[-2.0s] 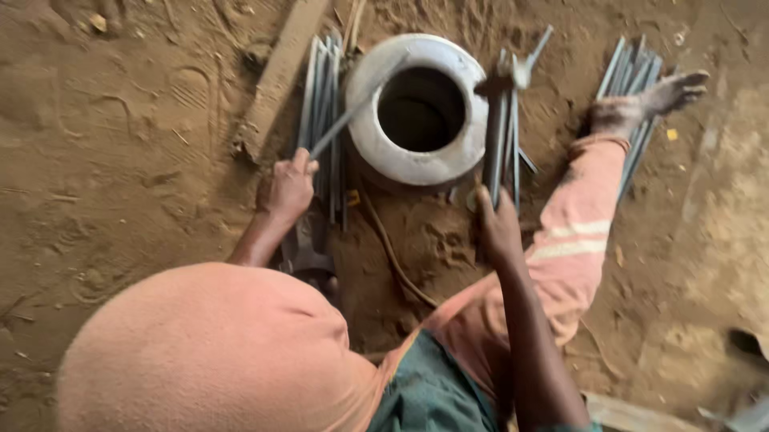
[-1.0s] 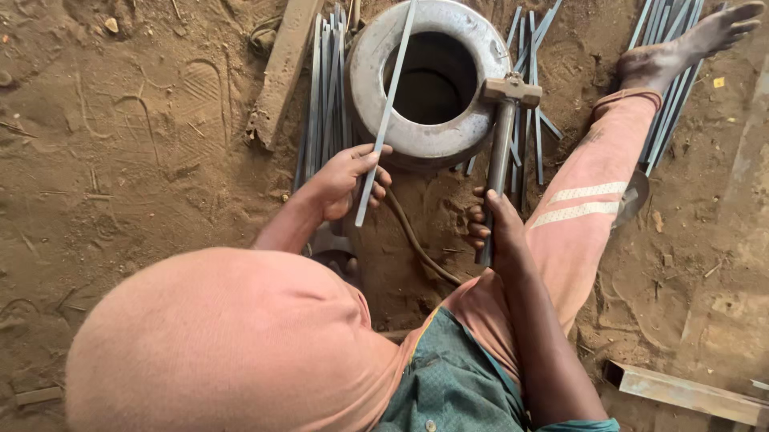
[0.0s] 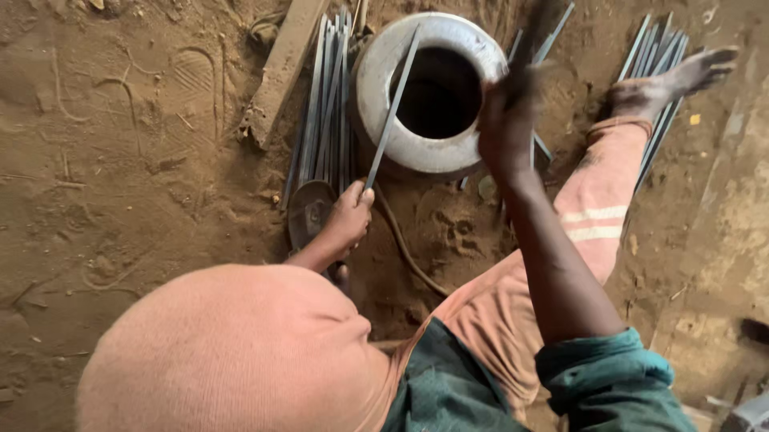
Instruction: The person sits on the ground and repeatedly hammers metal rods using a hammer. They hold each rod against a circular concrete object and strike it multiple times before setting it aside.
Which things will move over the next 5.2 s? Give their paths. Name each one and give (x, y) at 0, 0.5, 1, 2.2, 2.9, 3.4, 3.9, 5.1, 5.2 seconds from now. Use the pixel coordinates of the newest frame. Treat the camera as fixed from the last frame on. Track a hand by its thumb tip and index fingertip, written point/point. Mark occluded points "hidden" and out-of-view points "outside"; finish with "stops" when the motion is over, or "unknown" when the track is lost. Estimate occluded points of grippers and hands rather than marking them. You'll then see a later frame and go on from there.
metal-handled hammer: (529, 48) (599, 40) (472, 84) (490, 171) stops
thin square metal rod: (392, 114) (390, 113) (386, 109) (440, 120) (448, 113) (451, 115) (451, 120) (401, 101) (410, 101)
left hand: (372, 190)/(371, 200) (371, 189)/(369, 201) (373, 189)/(371, 196) (431, 137)/(453, 135) (447, 126)/(459, 130) (450, 130)/(464, 145) (450, 132)/(456, 153) (387, 160)/(389, 181) (400, 169)/(399, 190)
right hand: (502, 68)/(517, 60) (547, 54)/(576, 33) (468, 143)/(469, 149) (467, 218)/(471, 219) stops

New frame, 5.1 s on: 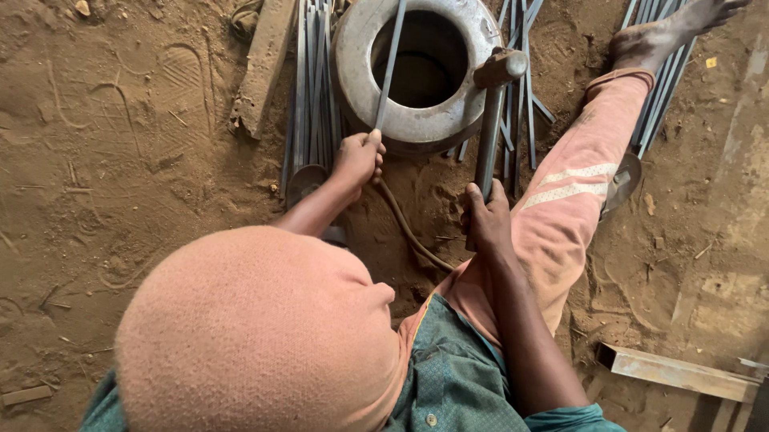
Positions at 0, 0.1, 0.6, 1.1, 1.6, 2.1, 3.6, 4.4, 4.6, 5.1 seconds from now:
metal-handled hammer: (490, 132) (490, 131) (539, 166) (547, 166) (523, 156) (522, 152) (549, 168) (535, 161) (521, 153) (488, 149)
thin square metal rod: (389, 70) (398, 68) (411, 82) (376, 91) (403, 75) (431, 35) (400, 39) (377, 52) (378, 69) (404, 72)
left hand: (381, 133)/(385, 155) (395, 141)/(396, 164) outside (290, 25)/(285, 22) (388, 172)/(389, 177) (422, 77)/(453, 95) outside (398, 140)/(392, 129) (353, 168)/(346, 145) (392, 120)/(409, 132)
right hand: (471, 184)/(473, 188) (470, 184)/(473, 188) (513, 206)/(508, 208) (523, 200)/(512, 200) (501, 198)/(493, 197) (496, 199)/(493, 198) (517, 211)/(513, 208) (507, 204)/(502, 201) (495, 199)/(493, 200) (471, 196)/(470, 200)

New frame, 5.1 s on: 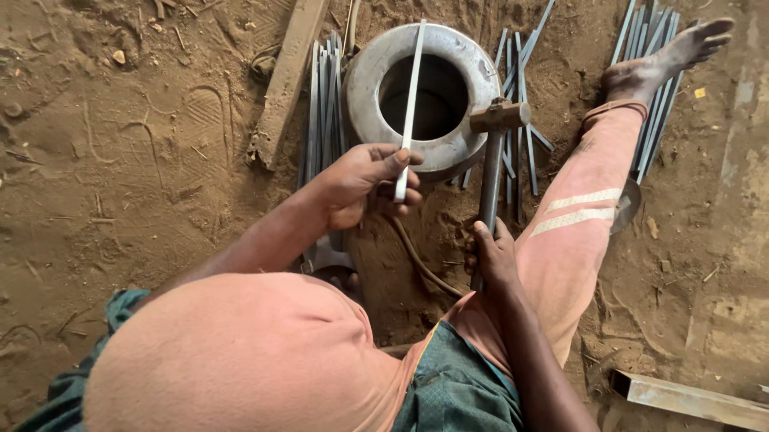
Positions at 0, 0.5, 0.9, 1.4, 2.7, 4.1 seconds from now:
metal-handled hammer: (491, 178) (507, 172) (609, 27) (559, 33) (544, 115) (497, 150)
thin square metal rod: (411, 110) (406, 99) (412, 86) (407, 100) (376, 143) (401, 134)
left hand: (401, 153)/(417, 163) (381, 175)/(374, 178) (379, 159)/(370, 165) (368, 174)/(360, 180) (320, 209)/(314, 213) (386, 189)/(402, 199)
right hand: (477, 222)/(476, 226) (495, 210)/(489, 214) (531, 106)/(533, 90) (535, 94)/(525, 105) (523, 156)/(516, 165) (495, 181)/(496, 193)

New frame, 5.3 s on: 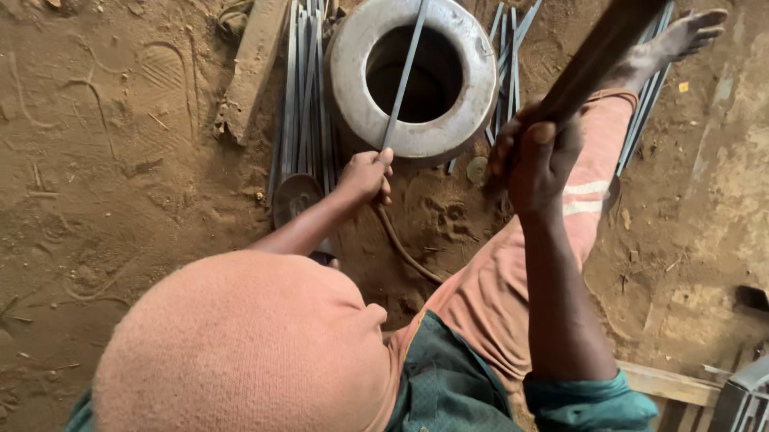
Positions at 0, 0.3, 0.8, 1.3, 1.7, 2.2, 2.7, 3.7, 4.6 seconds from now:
metal-handled hammer: (589, 70) (463, 92) (483, 159) (474, 164) (474, 163) (476, 161) (489, 147) (498, 152) (533, 91)
thin square metal rod: (404, 82) (401, 83) (415, 87) (428, 102) (427, 111) (403, 124) (399, 118) (406, 120) (397, 91)
left hand: (389, 150)/(386, 175) (389, 147)/(387, 174) (394, 128)/(414, 163) (416, 147)/(438, 191) (418, 160)/(442, 199) (407, 193)/(402, 211) (394, 192)/(397, 209) (400, 191)/(391, 201) (348, 169)/(344, 175)
right hand: (539, 133)/(520, 122) (469, 125)/(465, 140) (473, 192)/(473, 205) (464, 195)/(462, 207) (465, 193)/(463, 206) (465, 193)/(463, 207) (481, 177)/(471, 195) (485, 183)/(482, 198) (510, 155)/(493, 158)

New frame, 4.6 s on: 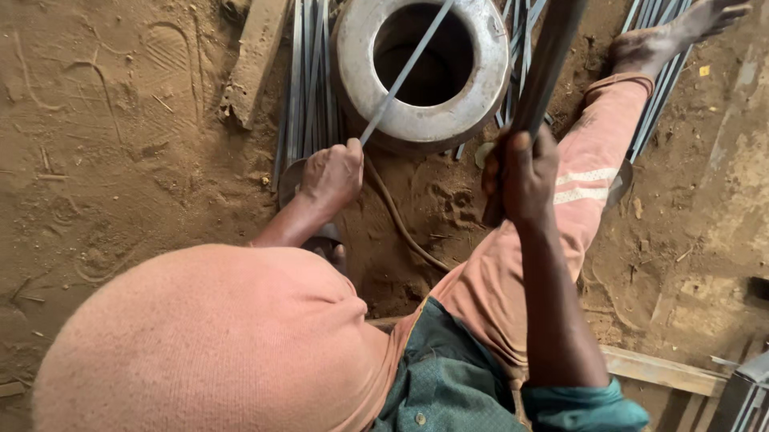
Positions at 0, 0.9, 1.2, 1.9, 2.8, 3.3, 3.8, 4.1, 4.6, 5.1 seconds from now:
metal-handled hammer: (544, 74) (476, 67) (512, 79) (482, 149) (478, 150) stops
thin square metal rod: (404, 74) (396, 83) (380, 75) (409, 86) (435, 87) (447, 79) stops
left hand: (353, 154)/(349, 161) (338, 166)/(335, 166) (349, 153)/(342, 156) (402, 158)/(403, 167) (428, 141)/(435, 151) (436, 133)/(456, 147) (434, 131)/(458, 146) (432, 128)/(457, 145) (432, 127)/(453, 148) (429, 126)/(447, 150)
right hand: (518, 141)/(500, 145) (484, 102)/(483, 121) (503, 131)/(500, 150) (471, 182)/(468, 195) (467, 183)/(464, 195) stops

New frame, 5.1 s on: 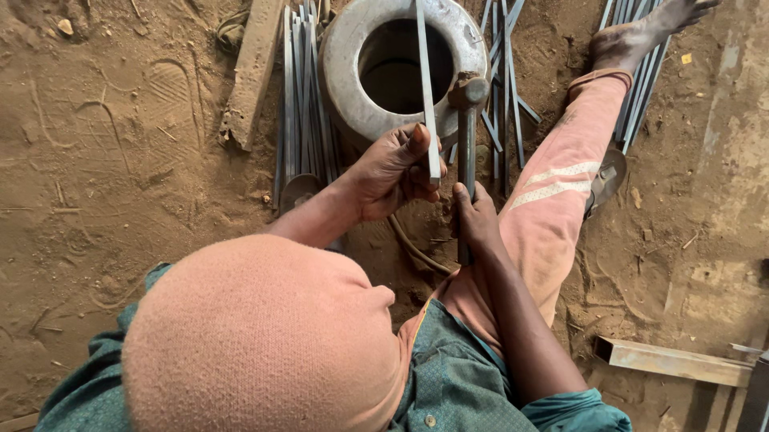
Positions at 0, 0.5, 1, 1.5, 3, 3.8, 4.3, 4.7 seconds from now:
thin square metal rod: (427, 86) (429, 86) (433, 83) (434, 80) (439, 70) (444, 58) (438, 70) (405, 88)
left hand: (414, 128)/(434, 150) (416, 128)/(434, 150) (428, 126)/(445, 143) (434, 128)/(463, 126) (433, 116)/(461, 139) (436, 92)/(462, 124) (438, 112)/(456, 147) (405, 158)/(405, 181)

